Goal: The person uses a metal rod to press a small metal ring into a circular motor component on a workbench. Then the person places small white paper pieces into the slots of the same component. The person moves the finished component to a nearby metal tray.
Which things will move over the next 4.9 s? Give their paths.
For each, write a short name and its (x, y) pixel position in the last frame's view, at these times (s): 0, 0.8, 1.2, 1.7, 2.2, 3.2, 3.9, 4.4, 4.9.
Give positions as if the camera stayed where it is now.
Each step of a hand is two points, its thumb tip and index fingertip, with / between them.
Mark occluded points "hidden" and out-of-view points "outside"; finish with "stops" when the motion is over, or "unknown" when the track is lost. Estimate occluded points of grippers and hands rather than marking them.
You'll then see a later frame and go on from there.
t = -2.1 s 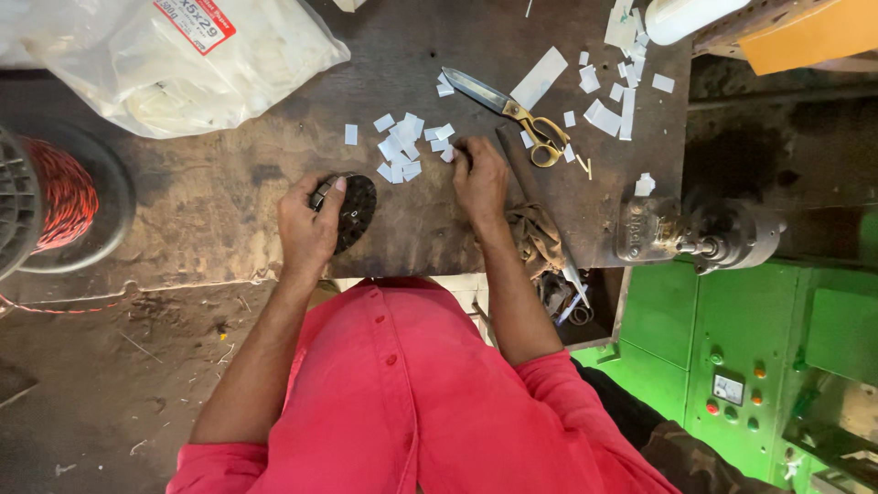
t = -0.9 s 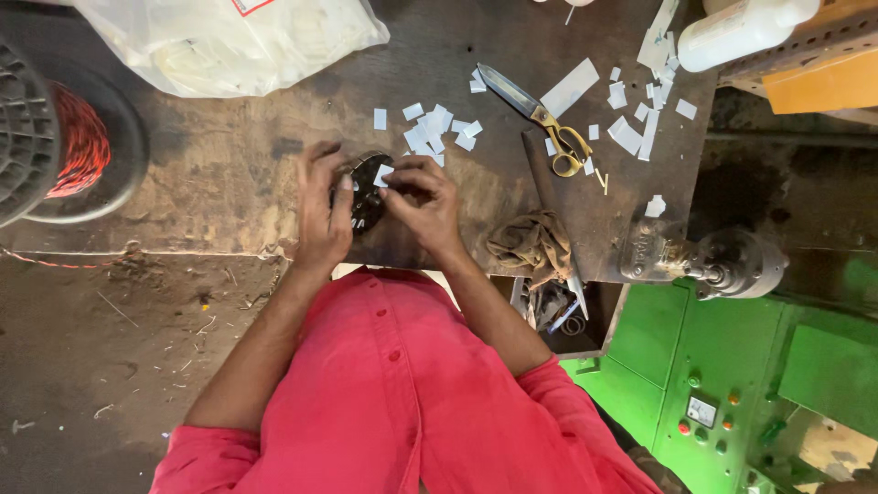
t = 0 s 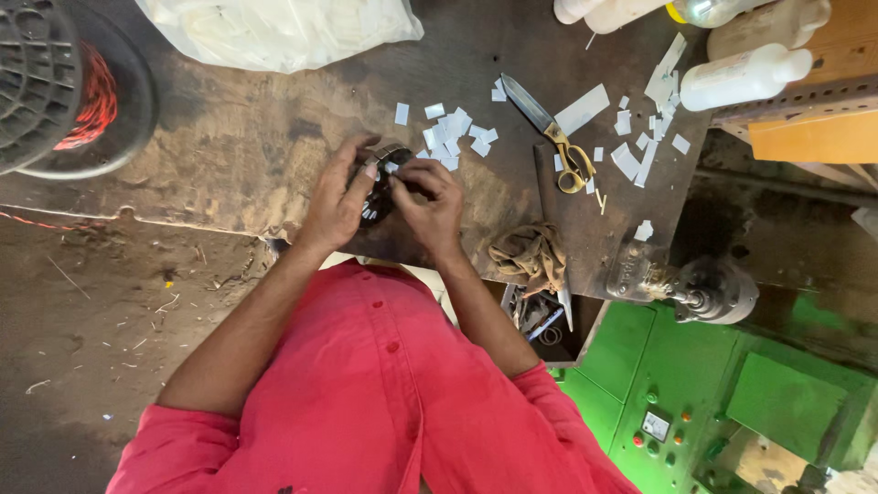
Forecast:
small white paper piece: (480, 147) (480, 147) (481, 150) (399, 181) (383, 172) hidden hidden hidden hidden
small white paper piece: hidden hidden hidden hidden hidden hidden (428, 175) (395, 170) (395, 170)
left hand: (372, 162)/(375, 134) (386, 171)/(359, 134) (384, 177)/(356, 133) (382, 164)/(378, 148) (373, 167)/(379, 148) (391, 176)/(363, 142) (384, 169)/(378, 156) (371, 169)/(372, 148) (372, 170)/(378, 153)
right hand: (392, 177)/(396, 168) (497, 145)/(493, 128) (484, 155)/(489, 144) (398, 192)/(403, 179) (392, 174)/(395, 178) (462, 147)/(466, 137) (429, 180)/(434, 166) (398, 188)/(401, 168) (399, 176)/(401, 178)

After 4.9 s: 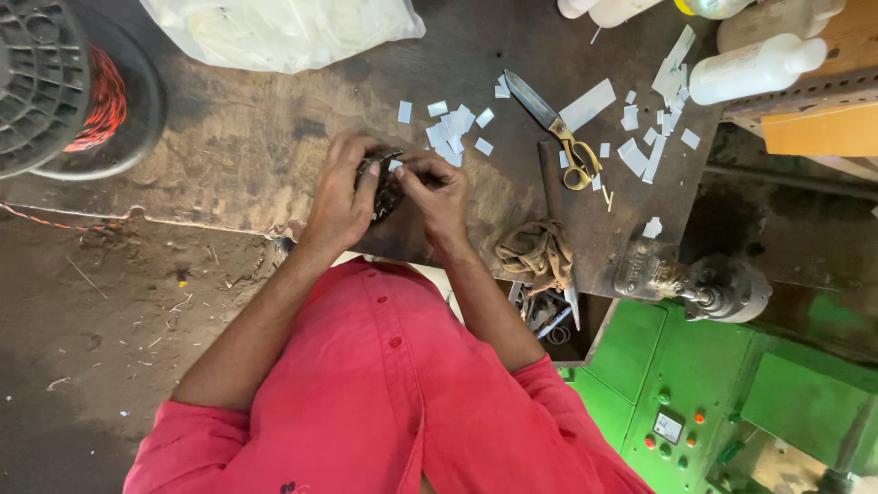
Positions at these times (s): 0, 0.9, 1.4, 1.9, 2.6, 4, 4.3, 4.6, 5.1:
small white paper piece: (483, 145) (413, 172) (391, 167) (387, 168) hidden hidden hidden hidden hidden
small white paper piece: (484, 118) (484, 118) (484, 118) (484, 118) (477, 116) (383, 171) (378, 174) (380, 172) hidden
left hand: (371, 166)/(377, 149) (374, 158)/(376, 139) (372, 165)/(381, 152) (373, 161)/(373, 143) (383, 170)/(361, 135) (366, 173)/(376, 156) (366, 166)/(372, 143) (366, 165)/(367, 141) (368, 169)/(362, 141)
right hand: (399, 172)/(401, 174) (420, 179)/(422, 167) (398, 176)/(403, 182) (388, 180)/(391, 169) (479, 136)/(487, 112) (389, 182)/(393, 177) (383, 175)/(389, 180) (380, 178)/(383, 172) (385, 175)/(395, 149)

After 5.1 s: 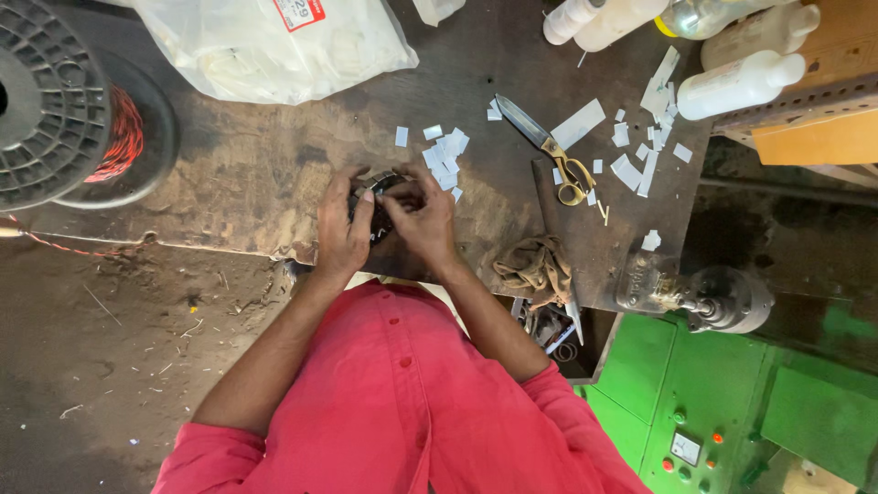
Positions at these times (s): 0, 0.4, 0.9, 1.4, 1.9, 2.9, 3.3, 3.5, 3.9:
small white paper piece: (432, 132) (432, 132) (432, 132) (422, 156) (410, 181) (385, 192) (379, 194) hidden hidden
right hand: (386, 197)/(395, 172) (487, 150)/(491, 141) (444, 144)/(439, 125) (434, 136)/(426, 116) (408, 199)/(409, 182) (388, 201)/(393, 192) (394, 194)/(400, 167) (444, 165)/(451, 149) (452, 166)/(455, 155)

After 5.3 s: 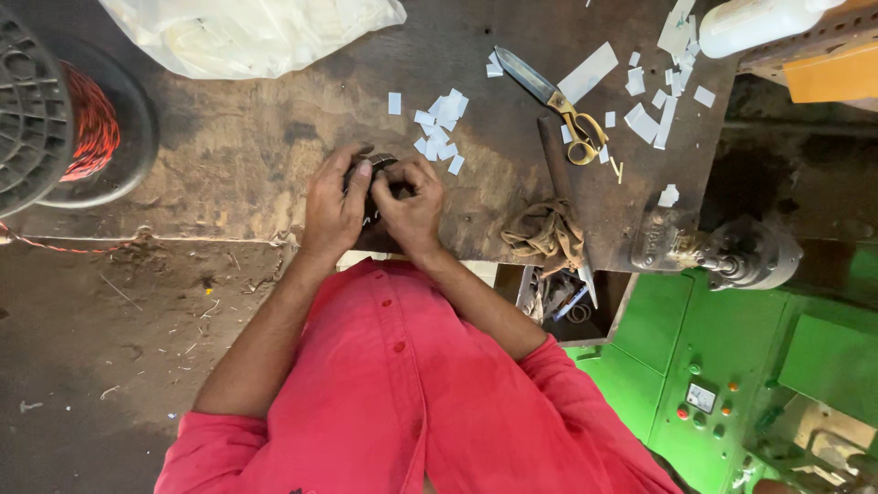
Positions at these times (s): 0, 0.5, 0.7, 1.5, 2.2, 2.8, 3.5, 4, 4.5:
round slotted metal motor stator with shaft: (372, 191) (371, 190) (369, 189) (371, 197) (365, 194) (361, 192) (370, 194) (414, 215) (406, 220)
small white paper piece: hidden hidden hidden (442, 151) (381, 177) (369, 180) hidden hidden hidden
left hand: (365, 163)/(365, 145) (361, 164)/(363, 146) (371, 173)/(363, 146) (373, 179)/(363, 148) (349, 187)/(366, 178) (350, 179)/(355, 156) (373, 185)/(343, 146) (411, 233)/(409, 206) (415, 231)/(417, 209)
right hand: (383, 176)/(389, 178) (378, 180)/(382, 166) (391, 171)/(401, 147) (446, 153)/(446, 137) (381, 194)/(386, 191) (366, 196)/(372, 182) (385, 162)/(379, 136) (434, 214)/(426, 201) (439, 218)/(432, 207)

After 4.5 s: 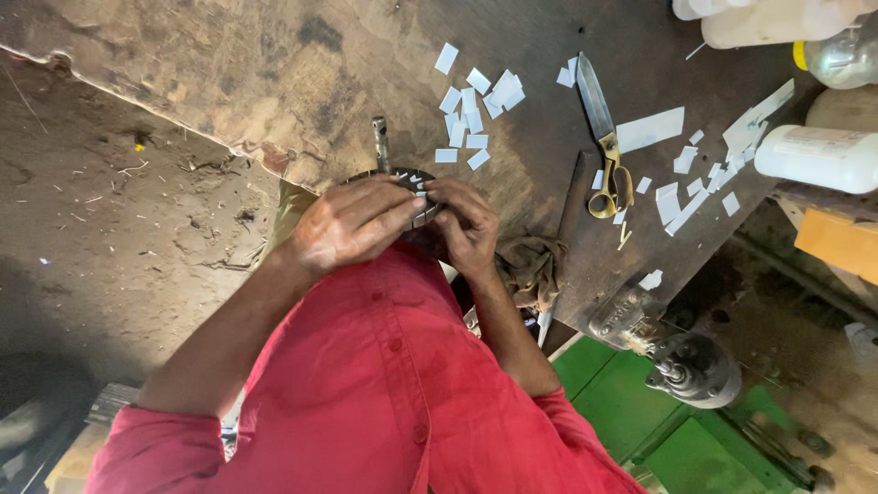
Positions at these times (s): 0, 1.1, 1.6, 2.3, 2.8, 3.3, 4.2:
round slotted metal motor stator with shaft: (401, 200) (368, 153) (401, 259) outside outside hidden hidden
left hand: (405, 217)/(421, 199) (368, 140)/(373, 88) (368, 202)/(421, 166) (403, 374)/(414, 369) (371, 406)/(384, 404) (224, 277)/(241, 258) (95, 152)/(74, 115)
right hand: (436, 212)/(434, 196) (413, 162)/(419, 140) (395, 280)/(417, 270) outside (349, 490)/outside (408, 474)/(417, 483) unknown

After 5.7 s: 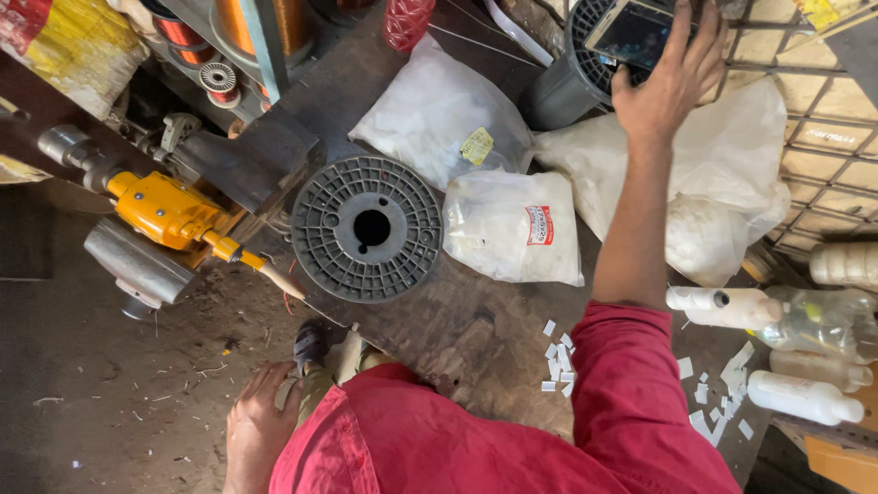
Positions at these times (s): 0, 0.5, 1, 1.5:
left hand: (299, 381)/(291, 362) (304, 388)/(295, 368) (290, 415)/(277, 398) (191, 470)/(193, 460)

